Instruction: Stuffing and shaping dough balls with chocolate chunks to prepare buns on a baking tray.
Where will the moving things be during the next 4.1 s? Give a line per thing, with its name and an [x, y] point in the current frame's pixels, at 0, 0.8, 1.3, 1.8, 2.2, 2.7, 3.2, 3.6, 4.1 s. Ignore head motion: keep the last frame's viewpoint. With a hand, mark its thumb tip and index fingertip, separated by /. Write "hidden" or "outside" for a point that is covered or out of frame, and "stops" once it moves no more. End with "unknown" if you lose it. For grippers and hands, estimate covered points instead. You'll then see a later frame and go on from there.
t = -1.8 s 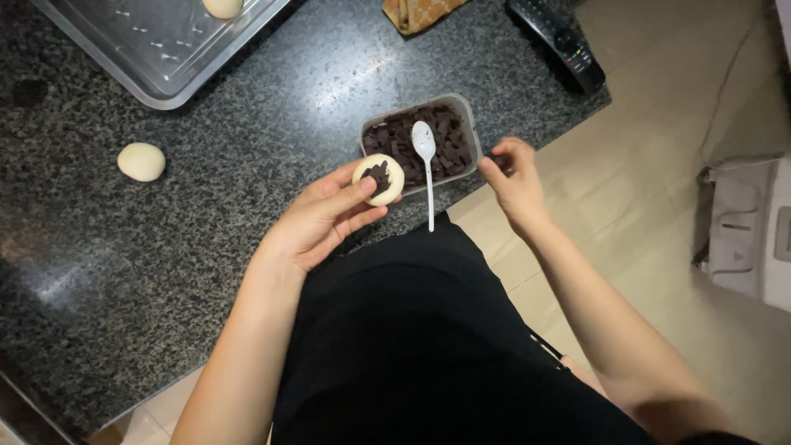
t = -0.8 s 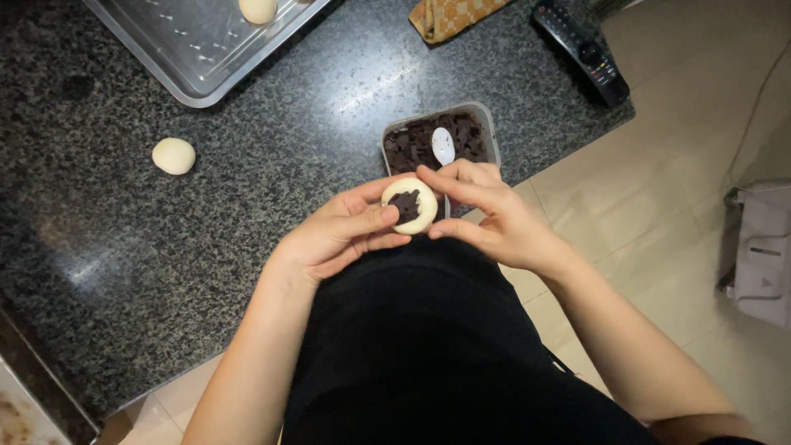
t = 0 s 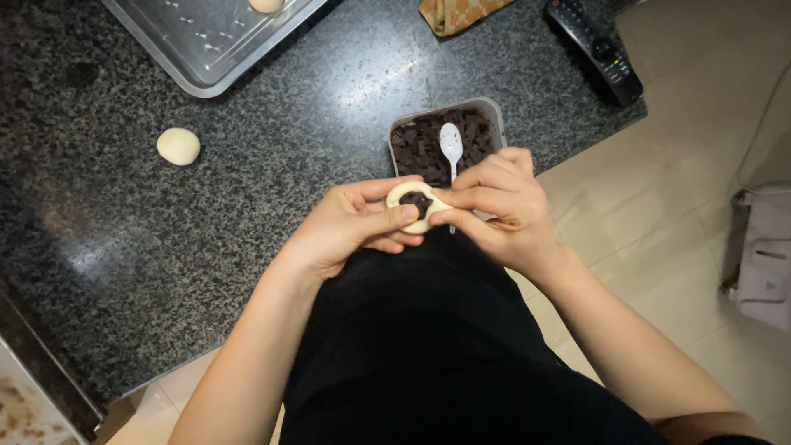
chocolate-filled dough ball: [414, 206] [406, 204] [410, 200] [408, 209] [406, 212] [414, 187] [391, 185] [383, 200] [383, 205]
left hand: [410, 211]/[420, 187] [405, 209]/[419, 179] [410, 202]/[420, 171] [411, 204]/[407, 159] [402, 219]/[390, 149] [360, 150]/[407, 148] [338, 152]/[407, 164] [340, 154]/[410, 185] [357, 155]/[399, 205]
right hand: [436, 219]/[438, 199] [422, 216]/[425, 201] [431, 211]/[427, 189] [426, 218]/[421, 189] [416, 224]/[433, 213] [437, 188]/[442, 182] [397, 210]/[407, 153] [386, 224]/[389, 213] [383, 227]/[385, 195]

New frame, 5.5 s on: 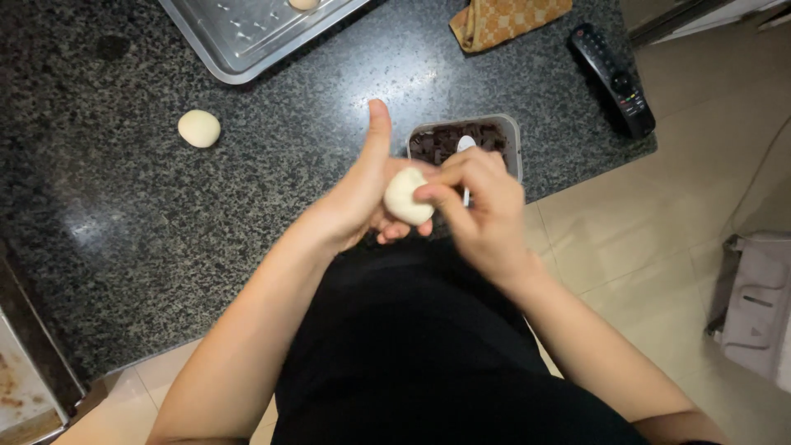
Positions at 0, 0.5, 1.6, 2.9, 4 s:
chocolate-filled dough ball: [409, 195] [418, 172] [406, 187] [358, 205] [195, 203]
left hand: [369, 106]/[447, 192] [395, 129]/[423, 182] [384, 134]/[378, 105] [314, 146]/[347, 145] [178, 194]/[187, 173]
right hand: [419, 189]/[431, 187] [428, 189]/[431, 159] [394, 218]/[398, 146] [351, 233]/[340, 179] [338, 192]/[334, 149]

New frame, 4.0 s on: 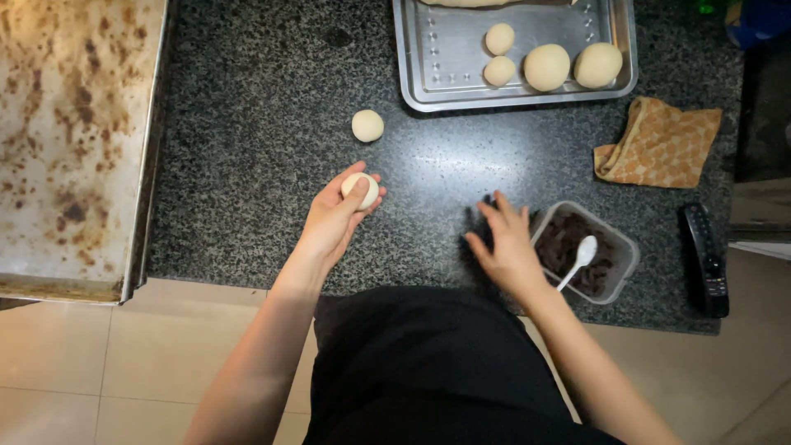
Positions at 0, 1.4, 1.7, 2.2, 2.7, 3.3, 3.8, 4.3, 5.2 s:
chocolate-filled dough ball: [360, 190] [339, 153] stops
small dough ball: [499, 70] [499, 70] [496, 75] [471, 192] hidden hidden hidden [450, 217] [456, 204]
white plastic spoon: [577, 263] [577, 263] [577, 263] [577, 263] [577, 263] [620, 272] [651, 275] [602, 258] [603, 255]
plastic tub of chocolate chunks: [583, 252] [583, 252] [583, 252] [583, 252] [583, 252] [583, 252] [583, 252] [559, 229] [551, 227]
left hand: [363, 179]/[362, 164] [494, 104]/[497, 73] [505, 89]/[513, 62] [491, 202]/[489, 175] [503, 218]/[483, 175] [514, 226]/[500, 171] [512, 229]/[499, 174] [449, 226]/[444, 202] [470, 211]/[463, 186]
right hand: [467, 236]/[481, 201] [456, 228]/[510, 181] [455, 232]/[509, 181] [458, 235]/[511, 180] [603, 268]/[596, 239] [604, 283]/[609, 268] [664, 275]/[659, 266] [616, 261]/[609, 253] [612, 253]/[609, 254]

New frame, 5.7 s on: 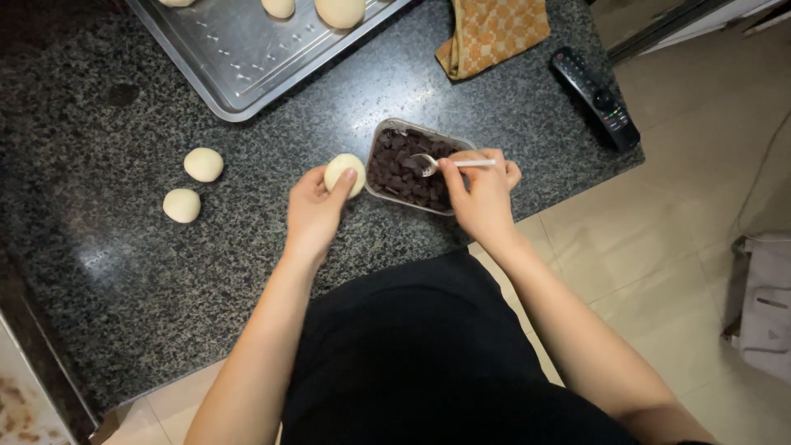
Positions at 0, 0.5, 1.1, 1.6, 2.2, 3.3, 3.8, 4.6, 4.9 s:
small dough ball: [345, 174] [348, 179] [343, 185] [341, 187] [342, 184] [377, 167] [378, 173] [381, 179] [363, 176]
white plastic spoon: [450, 163] [449, 160] [440, 157] [438, 164] [411, 162] [433, 166] [429, 179] [480, 155] [473, 163]
spoonful of chocolate chunks: hidden hidden hidden hidden [383, 183] [394, 168] [390, 174] [383, 179] [366, 176]
left hand: [353, 172]/[351, 168] [355, 180]/[346, 162] [348, 186]/[341, 169] [332, 180]/[346, 170] [327, 176]/[345, 168] [402, 181]/[371, 143] [399, 181]/[372, 149] [370, 171]/[381, 159] [358, 170]/[364, 154]
right hand: [443, 165]/[444, 171] [444, 162]/[443, 172] [434, 161]/[438, 168] [430, 169]/[437, 178] [404, 168]/[410, 174] [423, 167]/[426, 175] [418, 182]/[421, 183] [475, 152]/[472, 160] [471, 160]/[472, 164]

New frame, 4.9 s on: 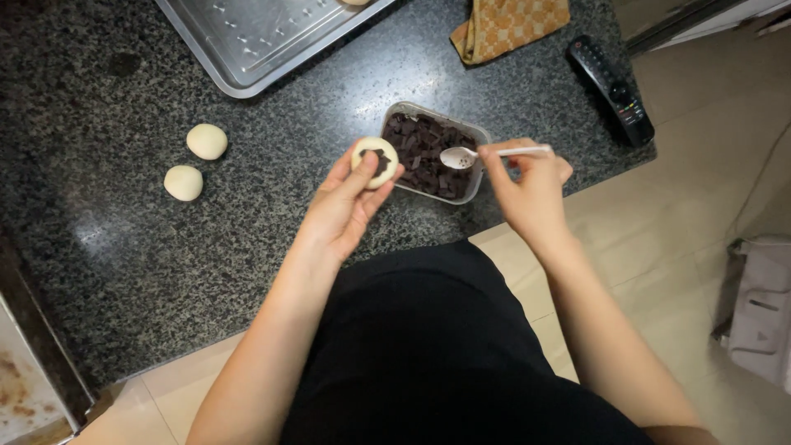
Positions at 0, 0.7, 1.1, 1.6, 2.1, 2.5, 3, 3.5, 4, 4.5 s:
small dough ball: [373, 162] [367, 165] [398, 176] [399, 185] [390, 186] [360, 183] [362, 191] [369, 191] [362, 189] [346, 189]
spoonful of chocolate chunks: [376, 162] [368, 165] [406, 177] [404, 185] [394, 182] [362, 180] [366, 190] [373, 190] [365, 187] [348, 187]
left hand: [368, 156]/[374, 140] [336, 151]/[366, 146] [382, 173]/[394, 151] [396, 193]/[400, 158] [386, 191]/[390, 162] [356, 182]/[361, 158] [334, 169]/[366, 169] [338, 164]/[372, 170] [329, 162]/[365, 170] [312, 164]/[350, 170]
right hand: [485, 151]/[485, 155] [497, 164]/[524, 154] [408, 200]/[421, 161] [413, 204]/[419, 183] [427, 196]/[425, 175] [431, 167]/[432, 157] [418, 170]/[419, 164] [418, 174]/[416, 158] [414, 178]/[411, 163] [381, 167]/[382, 154]

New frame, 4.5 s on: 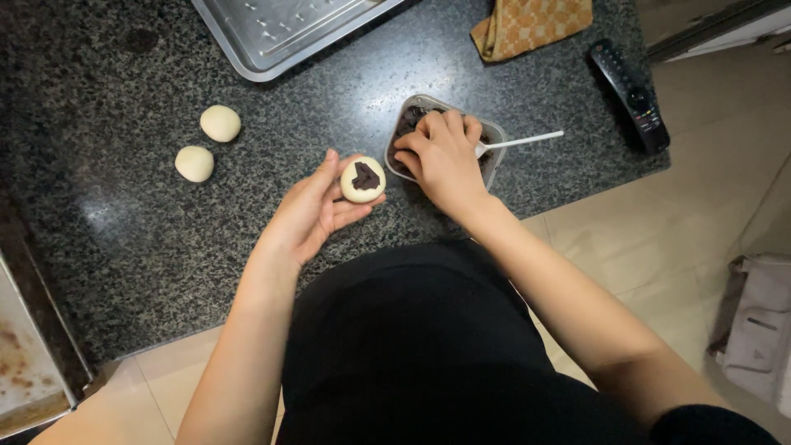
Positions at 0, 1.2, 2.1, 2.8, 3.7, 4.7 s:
small dough ball: [362, 179] [389, 190] [395, 193] [398, 198] [408, 204] [400, 219]
spoonful of chocolate chunks: [365, 177] [390, 189] [401, 197] [398, 198] [409, 207] [399, 215]
left hand: [330, 151]/[367, 160] [379, 185]/[390, 168] [392, 194]/[399, 168] [383, 193]/[400, 169] [402, 198]/[414, 176] [407, 222]/[396, 151]
right hand: [398, 158]/[399, 145] [400, 200]/[399, 187] [403, 214]/[404, 187] [425, 227]/[417, 175] [427, 218]/[425, 195] [416, 234]/[410, 204]

